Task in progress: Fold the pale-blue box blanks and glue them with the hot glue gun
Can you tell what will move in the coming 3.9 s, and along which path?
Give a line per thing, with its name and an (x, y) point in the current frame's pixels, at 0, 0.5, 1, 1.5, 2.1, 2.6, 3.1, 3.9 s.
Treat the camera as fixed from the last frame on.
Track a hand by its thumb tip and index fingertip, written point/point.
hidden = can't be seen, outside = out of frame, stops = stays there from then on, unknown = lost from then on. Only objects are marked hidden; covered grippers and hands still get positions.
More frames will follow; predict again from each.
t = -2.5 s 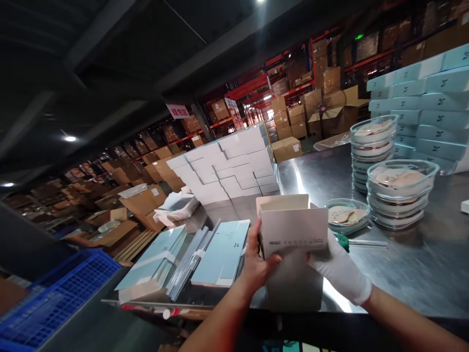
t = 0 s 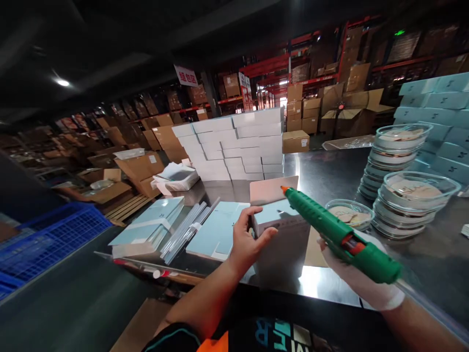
pale-blue cardboard box: (280, 235) (283, 233) (286, 243) (295, 251) (293, 243) (265, 194) (302, 238) (299, 245)
green hot glue gun: (341, 238) (334, 241) stops
left hand: (276, 226)/(262, 211) (282, 231)/(266, 214) (264, 219)/(257, 209) (282, 236)/(271, 220) (297, 268)/(302, 232) (254, 222)/(242, 206) (282, 261)/(268, 231) (288, 259)/(279, 230)

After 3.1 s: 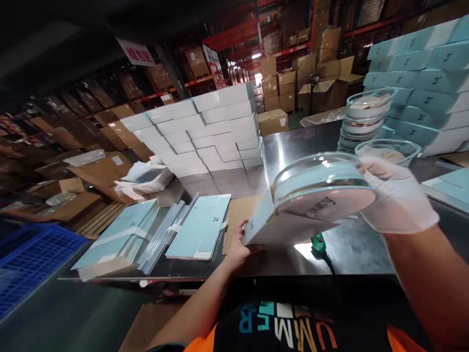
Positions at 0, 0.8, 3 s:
pale-blue cardboard box: (282, 220) (275, 230) (273, 227)
left hand: (264, 247)/(249, 219) (265, 247)/(256, 218) (258, 222)/(256, 211)
right hand: (350, 164)/(342, 168) (294, 218)/(296, 203) (306, 201)/(303, 197)

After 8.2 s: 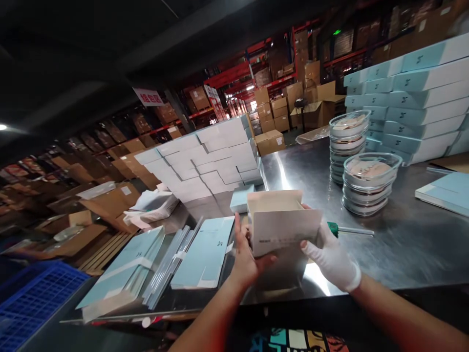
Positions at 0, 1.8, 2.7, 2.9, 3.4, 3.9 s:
pale-blue cardboard box: (282, 240) (266, 237) (283, 258) (287, 266) (282, 260) (226, 205)
green hot glue gun: (332, 230) (288, 243) (327, 237) (337, 236) stops
left hand: (273, 256)/(237, 214) (266, 250)/(253, 232) (267, 245)/(264, 234) (263, 247)/(256, 233) (275, 279)/(281, 243) (225, 235)/(210, 218)
right hand: (307, 235)/(300, 204) (286, 253)/(290, 255) (292, 221)/(287, 208) (296, 257)/(291, 228) (290, 283)/(278, 241) (371, 177)/(367, 177)

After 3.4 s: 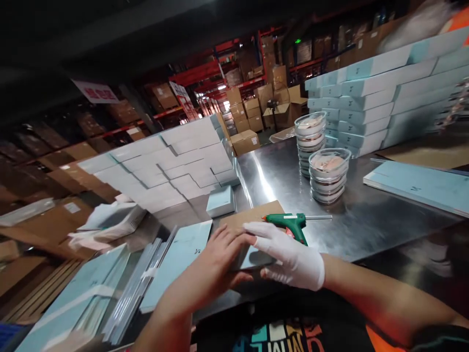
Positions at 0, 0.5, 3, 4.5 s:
pale-blue cardboard box: (253, 254) (197, 208) (224, 252) (246, 244)
green hot glue gun: (290, 223) (290, 223) (289, 207) (290, 227)
left hand: (248, 274)/(252, 238) (196, 239)/(180, 224) (205, 253)/(208, 243) (229, 250)/(228, 236)
right hand: (261, 274)/(246, 237) (329, 168)/(325, 168) (292, 226)/(297, 216) (259, 220)/(255, 213)

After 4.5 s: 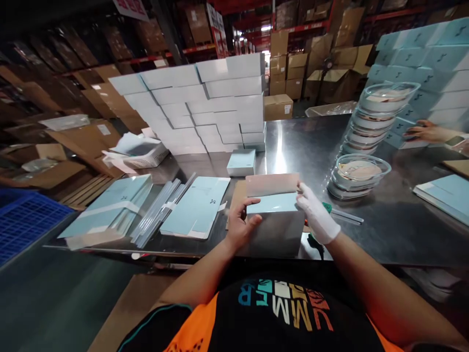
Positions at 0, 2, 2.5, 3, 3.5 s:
pale-blue cardboard box: (276, 215) hidden (262, 159) (265, 159) (267, 159)
pale-blue cardboard box: (197, 205) (197, 205) (203, 207) (245, 194) (264, 186)
left hand: (260, 215)/(257, 201) (214, 200)/(204, 189) (194, 205)/(177, 197) (233, 210)/(241, 198) (265, 211)/(264, 204)

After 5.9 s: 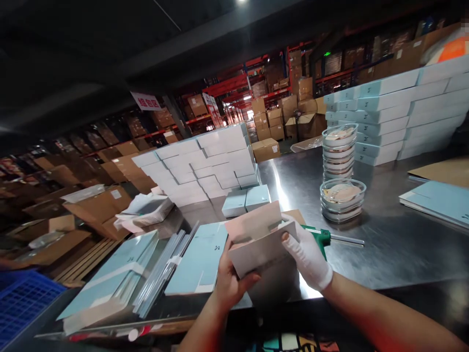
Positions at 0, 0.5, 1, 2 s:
pale-blue cardboard box: (265, 256) (266, 233) (266, 252) (267, 237)
left hand: (257, 270)/(247, 245) (265, 265)/(244, 231) (267, 267)/(253, 228) (264, 270)/(227, 229)
right hand: (279, 229)/(268, 217) (306, 224)/(298, 221) (274, 244)/(277, 251) (291, 247)/(283, 216)

